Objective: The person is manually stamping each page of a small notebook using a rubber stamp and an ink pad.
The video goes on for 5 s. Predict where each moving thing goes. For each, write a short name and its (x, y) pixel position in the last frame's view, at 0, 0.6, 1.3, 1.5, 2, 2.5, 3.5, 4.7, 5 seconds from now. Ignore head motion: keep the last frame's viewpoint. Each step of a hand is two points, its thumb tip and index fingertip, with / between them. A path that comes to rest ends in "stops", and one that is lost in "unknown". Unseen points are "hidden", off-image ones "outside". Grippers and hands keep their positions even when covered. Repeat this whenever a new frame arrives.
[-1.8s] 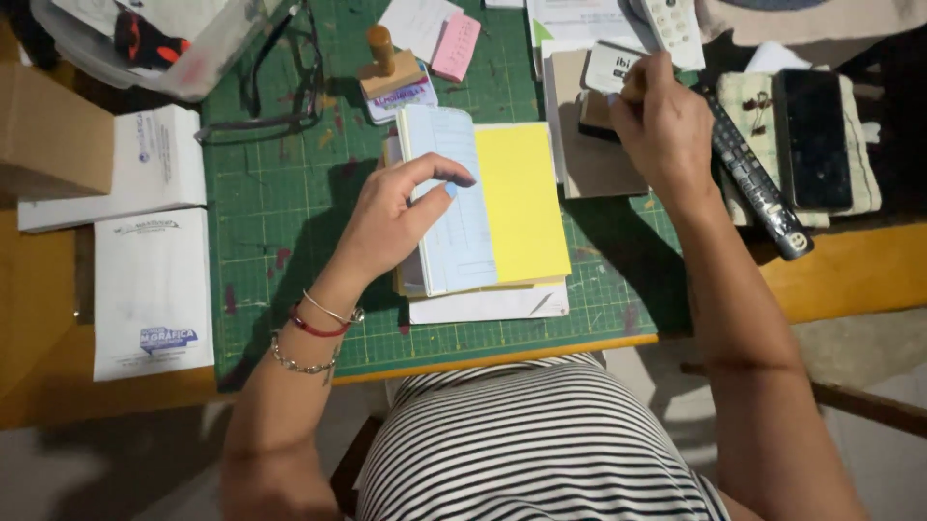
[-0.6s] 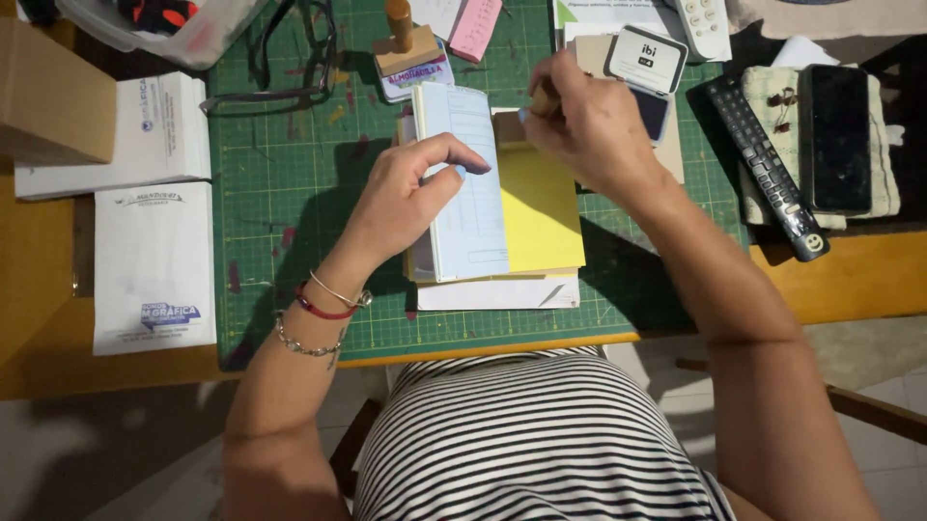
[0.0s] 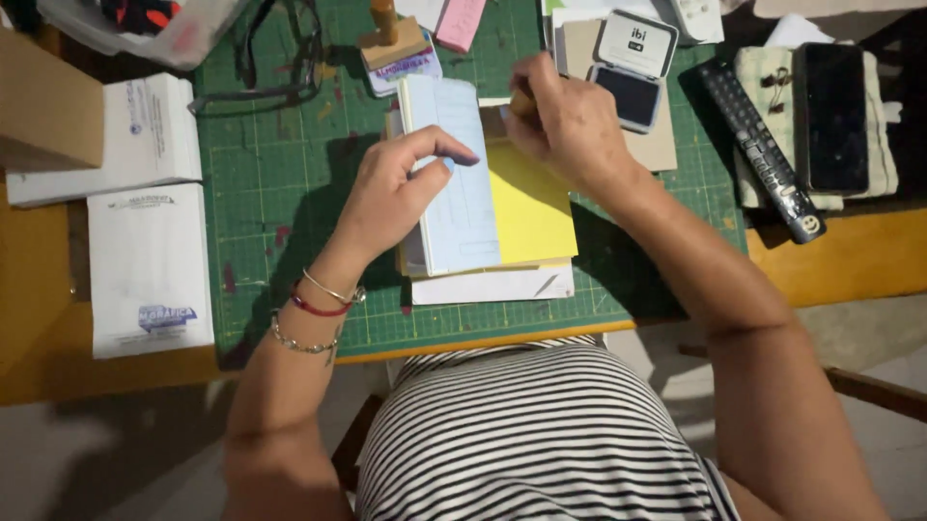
wooden rubber stamp: (511, 116) (619, 91) (631, 83) stops
left hand: (441, 166)/(474, 162) (440, 167)/(473, 163) (441, 167)/(473, 158) (440, 168)/(473, 158) (441, 169)/(475, 161) (442, 163)/(475, 165) (446, 169)/(479, 170) (443, 174)/(483, 168) (449, 170)/(477, 137)
right hand: (518, 108)/(523, 85) (600, 82)/outside (407, 379)/(395, 366) (410, 358)/(400, 349) (395, 465)/(384, 447) outside/(389, 517) (527, 169)/(553, 92) (538, 160)/(556, 127) (531, 240)/(487, 178)

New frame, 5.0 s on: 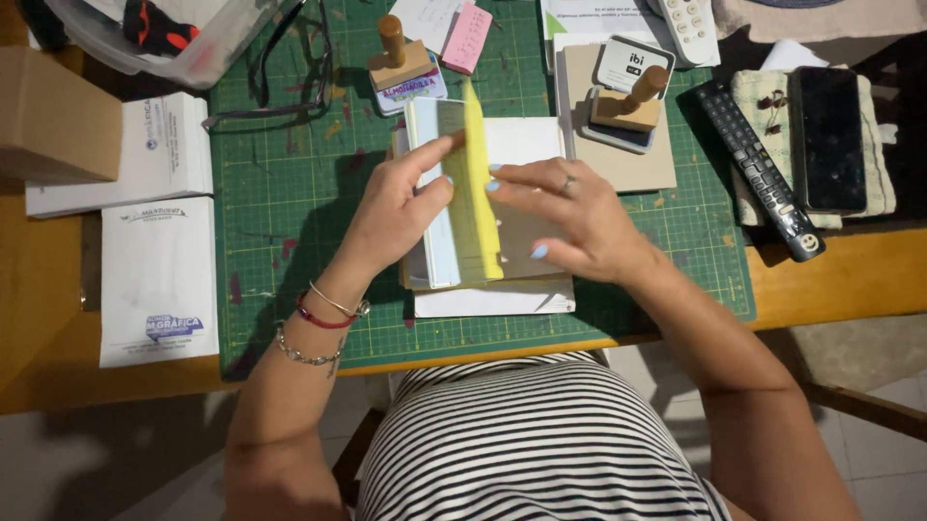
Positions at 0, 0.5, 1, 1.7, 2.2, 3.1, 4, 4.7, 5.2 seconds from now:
wooden rubber stamp: (632, 106) (632, 106) (629, 102) (537, 124) (509, 131) (633, 99) stops
left hand: (454, 183)/(482, 153) (455, 178)/(457, 111) (456, 181)/(486, 161) (444, 182)/(469, 171) (446, 181)/(477, 179) (452, 182)/(482, 183) (451, 184)/(481, 184) (471, 171)/(472, 121) (441, 176)/(463, 110)
right hand: (532, 252)/(490, 192) (596, 129)/(603, 71) (642, 89)/(664, 80) (548, 122)/(555, 94) (521, 123)/(525, 101) (618, 81)/(676, 26) (533, 182)/(533, 143) (493, 289)/(459, 188) (619, 86)/(658, 30)

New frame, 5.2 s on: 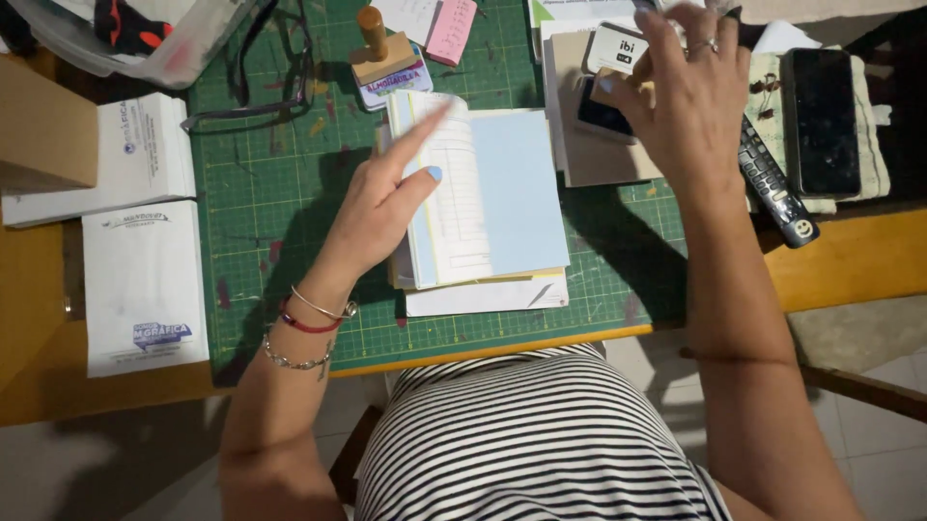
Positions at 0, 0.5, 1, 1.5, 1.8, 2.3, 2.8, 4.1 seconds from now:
wooden rubber stamp: (623, 91) (606, 93) (615, 92) (621, 92) (619, 94) (616, 99) (615, 102) (499, 131)
left hand: (428, 173)/(448, 104) (439, 174)/(468, 163) (440, 177)/(470, 162) (439, 175)/(469, 164) (441, 175)/(469, 162) (438, 176)/(469, 162) (439, 176)/(469, 165) (436, 177)/(470, 172)
right hand: (609, 73)/(647, 14) (623, 74)/(638, 62) (630, 78)/(649, 59) (607, 136)/(641, 33) (603, 134)/(633, 49) (602, 135)/(632, 69) (610, 97)/(637, 69) (504, 117)/(507, 100)

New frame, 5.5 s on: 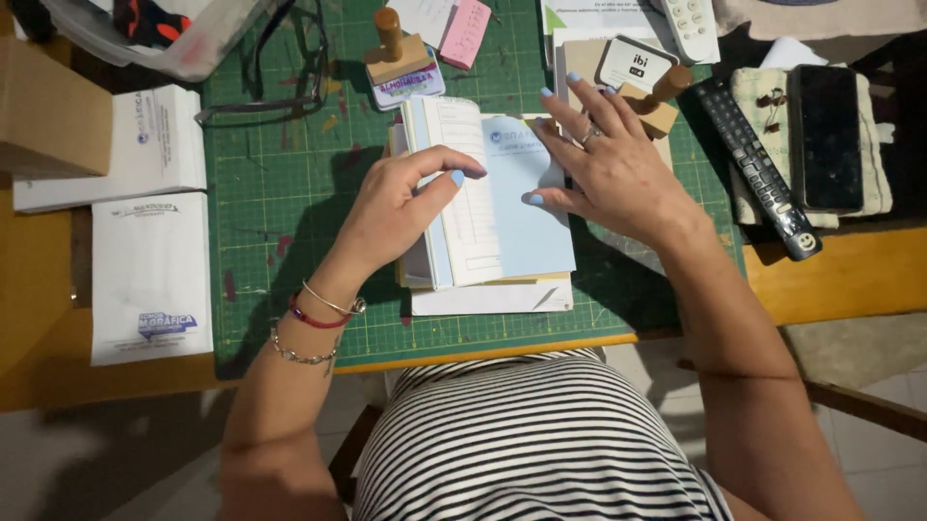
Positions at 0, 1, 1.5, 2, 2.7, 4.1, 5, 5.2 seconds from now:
left hand: (453, 179)/(484, 174) (463, 181)/(451, 113) stops
right hand: (535, 196)/(538, 125) (503, 299)/(479, 169) (541, 283)/(494, 179) (513, 173)/(535, 87) (511, 195)/(525, 113) (544, 289)/(497, 165) (544, 168)/(559, 123) (543, 168)/(556, 130)

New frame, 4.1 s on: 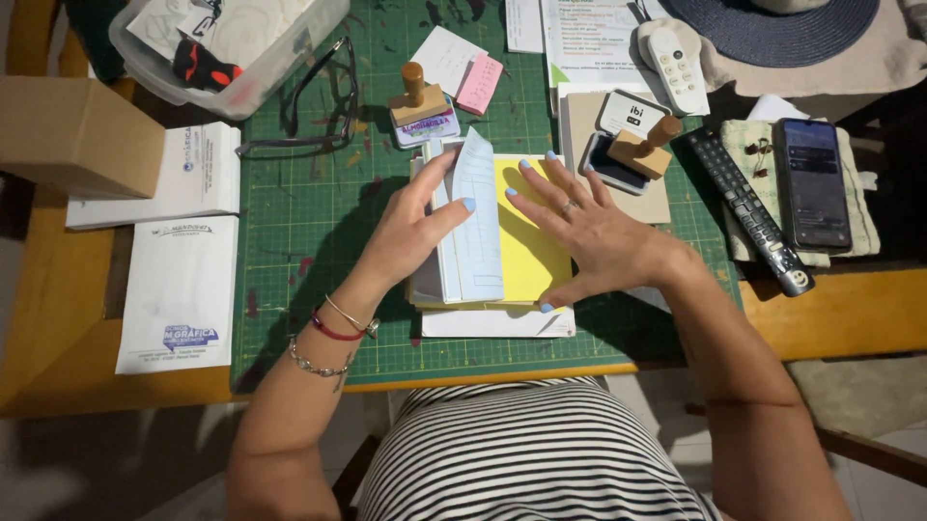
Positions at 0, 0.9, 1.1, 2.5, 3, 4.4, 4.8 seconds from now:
wooden rubber stamp: (643, 149) (643, 149) (643, 149) (634, 148) (622, 147) (531, 160) (513, 167)
left hand: (477, 208)/(473, 150) (473, 210)/(465, 151) (478, 209)/(467, 150) (455, 200)/(480, 178) (462, 203)/(485, 185) (453, 206)/(478, 178) (454, 205)/(478, 176)
right hand: (548, 314)/(505, 198) (549, 202)/(563, 163) (548, 202)/(559, 169) (640, 138)/(662, 118) (634, 132)/(651, 125) (541, 154)/(551, 134) (526, 158)/(529, 138)

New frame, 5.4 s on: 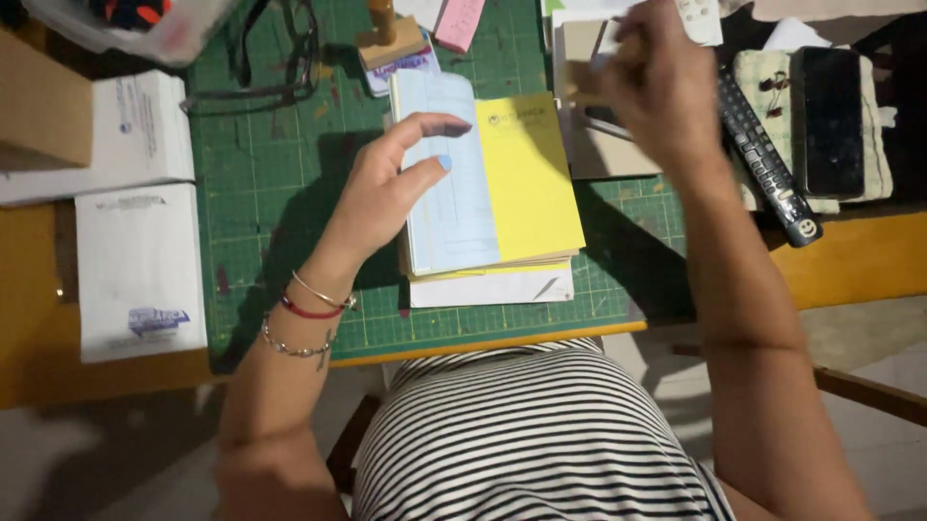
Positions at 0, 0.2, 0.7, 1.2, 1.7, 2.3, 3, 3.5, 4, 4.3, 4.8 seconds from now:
wooden rubber stamp: (603, 78) (629, 87) (645, 84) stops
left hand: (442, 162)/(467, 130) (441, 157)/(469, 126) (448, 157)/(471, 133) (449, 159)/(471, 120) (448, 161)/(472, 118) (440, 157)/(464, 119) (416, 145)/(442, 114) (421, 138)/(448, 102) (432, 140)/(460, 122) (448, 148)/(463, 136) (430, 151)/(466, 135)
right hand: (621, 53)/(628, 32) (647, 72)/(665, 54) (498, 150)/(504, 80) (504, 166)/(510, 100) (526, 158)/(530, 85) (583, 212)/(587, 154) (576, 207)/(581, 147) (545, 299)/(584, 206) (669, 86)/(717, 16) (576, 106)/(583, 78) (539, 143)/(558, 95)

